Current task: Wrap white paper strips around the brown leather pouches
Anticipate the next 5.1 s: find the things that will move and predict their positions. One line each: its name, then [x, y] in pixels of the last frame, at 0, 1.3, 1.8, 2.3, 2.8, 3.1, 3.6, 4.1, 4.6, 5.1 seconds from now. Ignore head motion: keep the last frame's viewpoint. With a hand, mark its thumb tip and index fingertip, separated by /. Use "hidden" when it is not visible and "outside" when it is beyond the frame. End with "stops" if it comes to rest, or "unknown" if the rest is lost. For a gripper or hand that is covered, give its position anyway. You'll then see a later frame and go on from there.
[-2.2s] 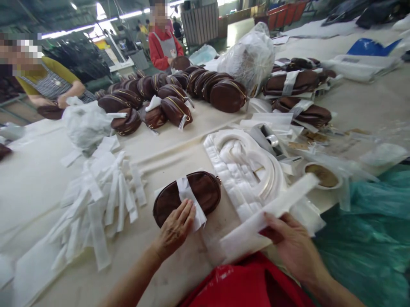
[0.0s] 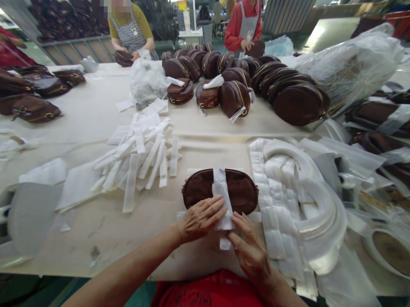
white paper band: [222, 201] [222, 212] [222, 218] [219, 193] [219, 187] [220, 187] [222, 193] stops
left hand: [216, 220]/[226, 211] [220, 218]/[227, 213] [219, 218]/[226, 213] [215, 227]/[221, 222] [222, 208]/[224, 205] stops
right hand: [240, 239]/[226, 237] [237, 260]/[226, 258] [237, 258]/[225, 261] [223, 190]/[219, 196] [221, 190]/[221, 196] [222, 185]/[224, 192] [252, 184]/[251, 181] unknown

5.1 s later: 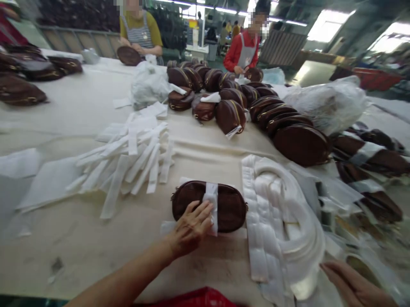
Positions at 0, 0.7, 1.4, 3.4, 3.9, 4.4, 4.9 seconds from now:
brown oval leather pouch: [209, 206] [204, 205] [203, 203] [392, 135] hidden hidden hidden
brown oval leather pouch: [230, 117] [230, 117] [230, 117] [230, 117] [228, 117] [219, 146] [206, 213]
white paper band: [211, 206] [209, 206] [207, 197] [397, 134] hidden hidden hidden
right hand: [320, 273]/[318, 267] [210, 195]/[210, 196] [213, 214]/[200, 209] [355, 131]/[351, 136] [232, 117]/[240, 110] [230, 146]/[230, 142] [219, 227]/[217, 211]

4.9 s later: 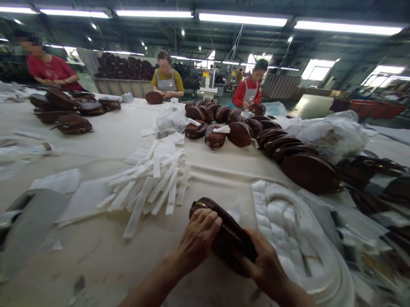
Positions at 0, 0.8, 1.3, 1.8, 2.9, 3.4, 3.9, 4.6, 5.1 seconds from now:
brown oval leather pouch: [224, 236] [207, 227] [203, 226] [208, 228] [200, 227] [200, 226] [201, 227] [203, 225] [201, 222]
narrow white paper strip: hidden hidden hidden hidden [195, 200] [200, 213] [203, 209] [205, 210] [209, 215]
left hand: [214, 227]/[222, 222] [200, 233]/[200, 229] [202, 220]/[199, 215] [211, 223]/[204, 214] [200, 229]/[201, 225] [205, 226]/[203, 210] [204, 227]/[203, 211] [204, 222]/[205, 211] [205, 219]/[206, 208]
right hand: [238, 251]/[236, 234] [212, 234]/[215, 226] [212, 228]/[215, 220] [208, 212]/[215, 216] [217, 208]/[209, 204] [213, 218]/[204, 212] [224, 213]/[223, 214] [215, 224]/[214, 218] [255, 216]/[249, 211]

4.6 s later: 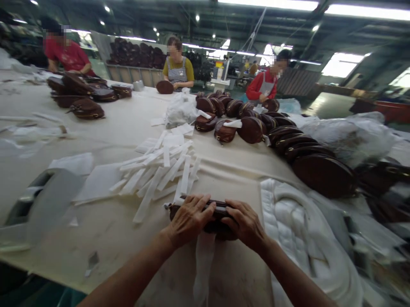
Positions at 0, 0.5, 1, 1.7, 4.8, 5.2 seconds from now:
brown oval leather pouch: [210, 218] [214, 215] [210, 214] [214, 216] hidden [227, 229]
white paper band: [204, 264] [204, 264] [204, 264] [204, 264] [224, 197] [225, 215]
right hand: [224, 218]/[223, 212] [265, 214]/[259, 209] outside [255, 212]/[258, 205] [225, 192]/[226, 191] [226, 193]/[229, 192]

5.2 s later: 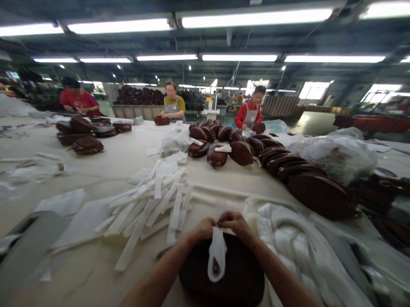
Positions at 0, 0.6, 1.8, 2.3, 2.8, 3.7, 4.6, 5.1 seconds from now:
white paper band: [217, 253] [219, 240] [223, 270] [228, 262] [232, 276] [225, 280] [228, 279] [227, 277]
left hand: [225, 233]/[220, 236] [228, 227]/[225, 228] [217, 265]/[208, 246] [215, 279]/[225, 257] [212, 306]/[234, 282] outside/[232, 296] outside/[238, 298] [222, 300]/[233, 291]
right hand: [217, 225]/[220, 224] [221, 232]/[219, 235] [226, 252]/[218, 254] [224, 250]/[219, 254] [222, 251]/[219, 254] [228, 252]/[219, 253] [236, 255]/[226, 254] [237, 272]/[223, 265]

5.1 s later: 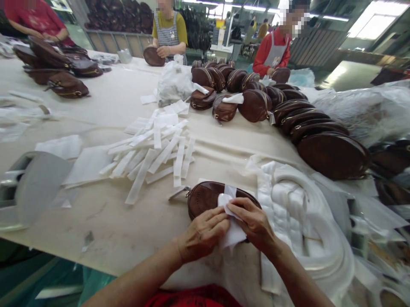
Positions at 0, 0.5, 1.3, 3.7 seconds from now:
left hand: [222, 230]/[233, 225] [219, 227]/[228, 225] [209, 225]/[223, 227] unknown
right hand: [238, 212]/[224, 207] [236, 226]/[222, 214] [243, 235]/[224, 221] unknown

